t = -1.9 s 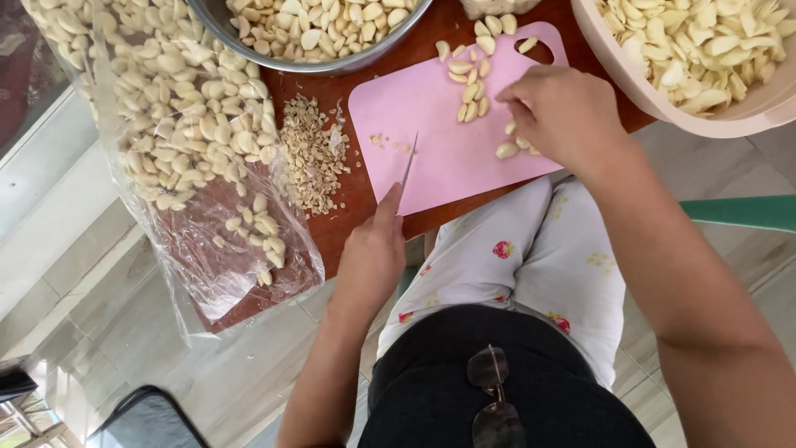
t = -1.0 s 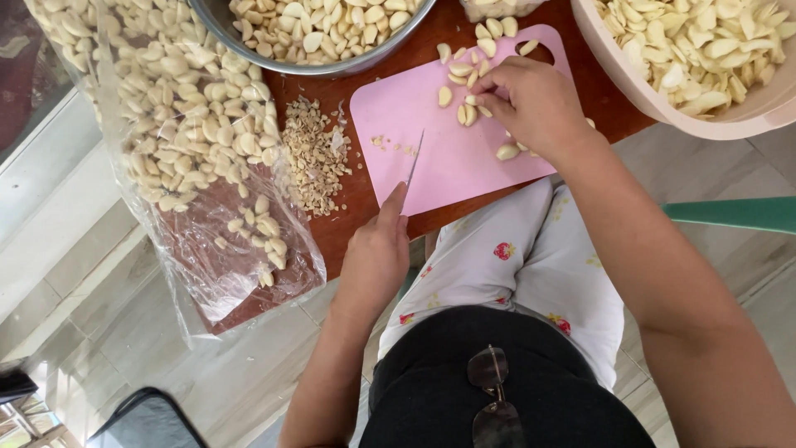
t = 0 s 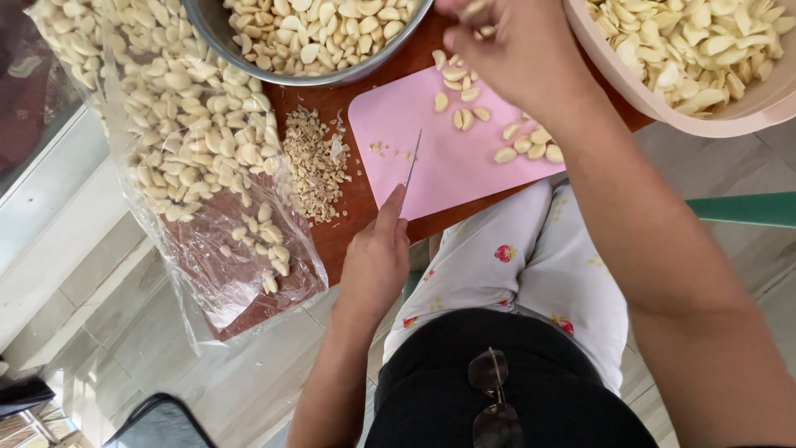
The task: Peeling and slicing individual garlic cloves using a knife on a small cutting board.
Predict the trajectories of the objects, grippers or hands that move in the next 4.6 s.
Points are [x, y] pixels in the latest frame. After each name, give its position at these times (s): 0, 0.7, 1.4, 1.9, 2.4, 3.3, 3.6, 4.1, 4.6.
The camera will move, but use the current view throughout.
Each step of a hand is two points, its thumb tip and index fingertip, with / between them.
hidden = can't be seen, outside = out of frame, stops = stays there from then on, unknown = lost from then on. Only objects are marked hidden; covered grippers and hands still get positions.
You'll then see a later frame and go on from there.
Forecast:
small paring knife: [409, 171] [411, 181] [427, 188] [428, 189] [390, 177] [397, 177] [405, 178] [395, 151] [387, 138]
peeled garlic clove: hidden [457, 156] [449, 163] [449, 163] [470, 110] [476, 116] [470, 136] [461, 150] [451, 167]
peeled garlic clove: [440, 102] [440, 102] [440, 102] [440, 102] [440, 102] [459, 123] [450, 143] [422, 167] [418, 172]
left hand: [402, 228]/[400, 189] [402, 235]/[404, 198] [412, 237]/[417, 204] [408, 234]/[418, 203] [381, 222]/[382, 188] [389, 227]/[388, 191] [396, 228]/[397, 192] [402, 189]/[395, 162] [408, 178]/[387, 137]
right hand: [451, 35]/[451, 40] [460, 169]/[457, 148] [454, 173]/[453, 165] [454, 173]/[451, 166] [477, 112]/[460, 108] [469, 130]/[458, 120] [455, 147]/[453, 140] [424, 167]/[425, 160] [421, 177]/[421, 168]

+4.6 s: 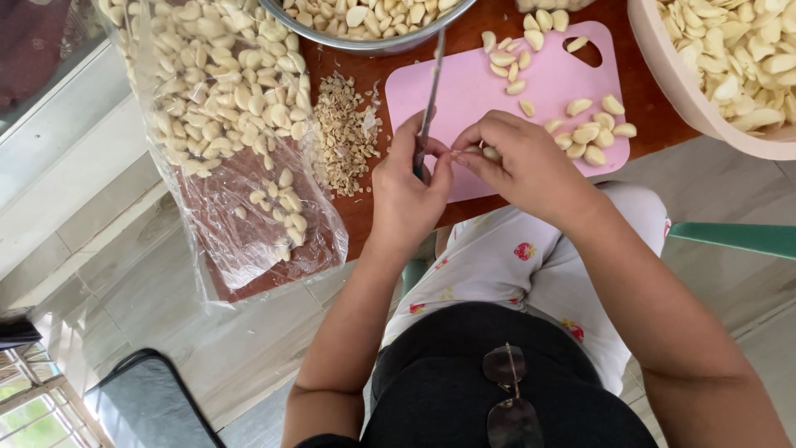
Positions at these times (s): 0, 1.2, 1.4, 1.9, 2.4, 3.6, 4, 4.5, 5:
small paring knife: [428, 115] [457, 123] [453, 120] [377, 118] [353, 119] [375, 131] [402, 132] [434, 137] [415, 135]
peeled garlic clove: [491, 153] hidden hidden [486, 105] hidden hidden hidden hidden hidden
peeled garlic clove: [455, 154] [465, 149] [462, 152] [453, 78] hidden hidden hidden hidden hidden
slim garlic clove: [577, 44] [577, 44] [577, 44] [577, 44] [577, 44] [571, 42] [557, 62] hidden hidden
left hand: [443, 159]/[429, 113] [444, 153]/[425, 101] [442, 153]/[422, 98] [388, 151]/[358, 105] [363, 151]/[345, 118] [378, 158]/[361, 123] [403, 164]/[387, 124] [437, 167]/[422, 125] [428, 166]/[406, 125]
right hand: [458, 160]/[460, 151] [466, 142]/[465, 143] [465, 148]/[464, 149] [459, 72]/[458, 73] outside [589, 44]/[566, 32] [565, 64]/[550, 53] [512, 107]/[523, 81] unknown

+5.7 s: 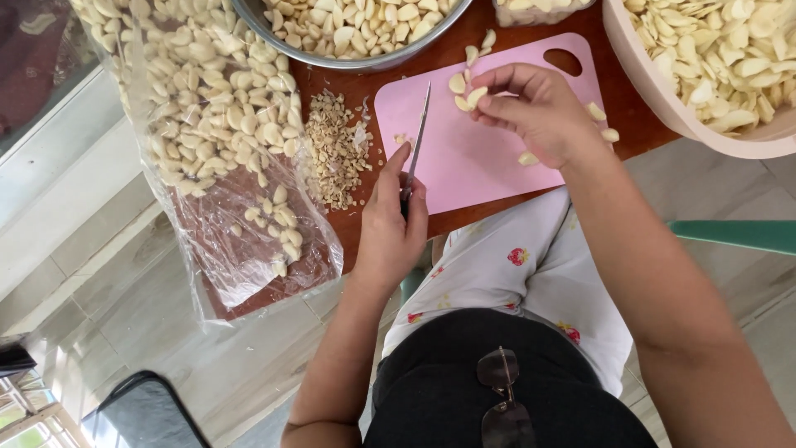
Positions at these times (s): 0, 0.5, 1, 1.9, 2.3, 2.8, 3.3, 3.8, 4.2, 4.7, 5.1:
small paring knife: [415, 149] [435, 165] [441, 168] [444, 164] [410, 152] [396, 163] [420, 160] [432, 168] [434, 166] [435, 158] [396, 160]
peeled garlic clove: [476, 96] [457, 148] [457, 147] [459, 148] [482, 110] [479, 123] [475, 136] [473, 142] [472, 141] hidden hidden
peeled garlic clove: [458, 83] [458, 83] [458, 83] [458, 83] [458, 83] [448, 85] [444, 141] [446, 142] [447, 140] [451, 142] [533, 61]
left hand: [418, 191]/[406, 149] [430, 215]/[427, 173] [432, 218]/[432, 178] [434, 229]/[434, 176] [395, 219]/[400, 164] [392, 214]/[379, 163] [412, 219]/[411, 171] [421, 227]/[423, 180] [421, 228]/[424, 180] [422, 218]/[426, 169] [395, 209]/[384, 157]
right hand: [478, 103]/[474, 89] [457, 155]/[457, 140] [459, 153]/[459, 141] [456, 152]/[458, 141] [479, 116]/[467, 103] [451, 81]/[444, 74] [447, 146]/[444, 133] [450, 147]/[447, 137] [450, 146]/[448, 137] [451, 153]/[449, 136] [498, 66]/[502, 63]

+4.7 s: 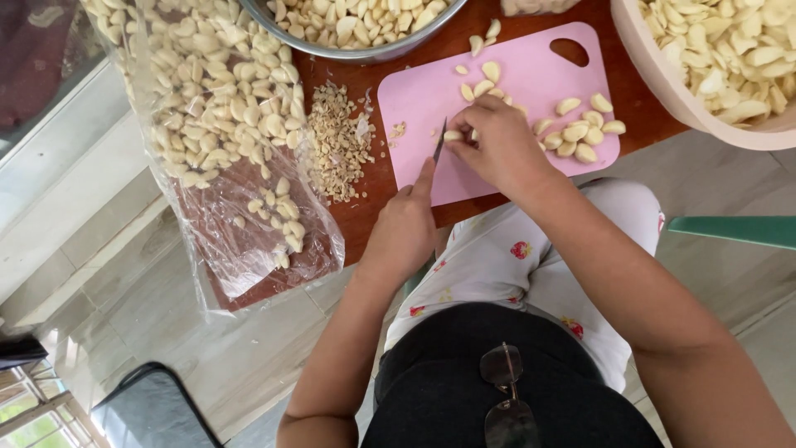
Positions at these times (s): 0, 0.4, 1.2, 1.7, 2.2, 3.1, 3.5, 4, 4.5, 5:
small paring knife: [438, 151] [398, 152] [438, 160] [442, 158] [404, 157] [411, 166] [419, 166] [429, 165] [447, 160] [454, 158]
peeled garlic clove: [454, 134] [538, 51] [477, 132] [476, 134] [478, 80] hidden hidden hidden hidden hidden
peeled garlic clove: [490, 71] [490, 71] [456, 136] [456, 136] [460, 70] hidden hidden hidden hidden hidden
peeled garlic clove: hidden hidden hidden hidden hidden hidden hidden [488, 90] [468, 138] [470, 138]
left hand: [424, 210]/[428, 161] [397, 201]/[386, 149] [426, 215]/[429, 170] [429, 218]/[433, 172] [398, 207]/[392, 155] [408, 214]/[398, 163] [415, 214]/[406, 162] [424, 213]/[417, 160] [437, 214]/[439, 170] [441, 212]/[443, 170]
right hand: [454, 146]/[452, 128] [502, 57]/[506, 53] [458, 143]/[457, 131] [459, 143]/[456, 133] [462, 66]/[458, 55] [487, 79]/[459, 63] [499, 77]/[471, 71] [496, 92]/[483, 79] [469, 145]/[467, 133] [470, 142]/[467, 135]

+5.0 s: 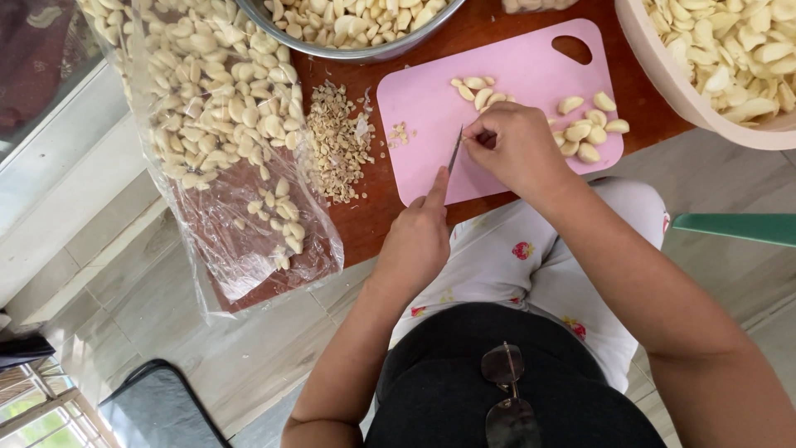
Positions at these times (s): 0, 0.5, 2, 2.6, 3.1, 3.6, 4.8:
small paring knife: [453, 159] [418, 147] [461, 165] [452, 151] [456, 172] [440, 151] [455, 148]
left hand: [439, 214]/[442, 172] [410, 207]/[411, 157] [438, 189]/[442, 144] [434, 178]/[448, 146] [441, 190]/[451, 145] [430, 181]/[428, 140] [448, 173]/[442, 132]
right hand: [468, 143]/[466, 135] [490, 92]/[490, 86] [469, 145]/[460, 123] [467, 151]/[456, 129] [471, 157]/[457, 128] [478, 142]/[463, 123] [457, 145]/[458, 134]

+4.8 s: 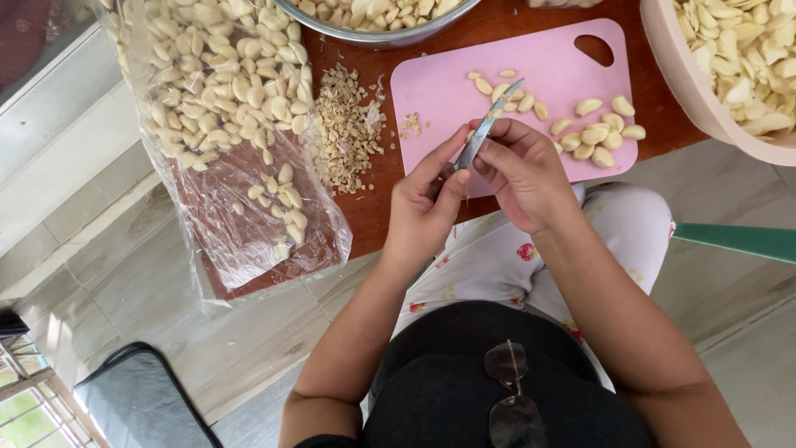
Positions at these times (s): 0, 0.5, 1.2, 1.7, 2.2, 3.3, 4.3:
small paring knife: [474, 143] [430, 125] [397, 133] [422, 130] [456, 126] [453, 133] [461, 130]
peeled garlic clove: hidden hidden hidden [504, 81] [465, 114] hidden hidden
left hand: [463, 169]/[462, 125] [424, 162]/[427, 133] [374, 190]/[389, 139] [369, 175]/[384, 146] [440, 159]/[441, 117] [440, 157]/[445, 120] [443, 162]/[451, 138]
right hand: [474, 141]/[474, 128] [484, 136]/[481, 126] [502, 68]/[498, 68] [519, 81]/[505, 66] [474, 118]/[465, 102] [456, 133]/[454, 121] [461, 142]/[460, 134]

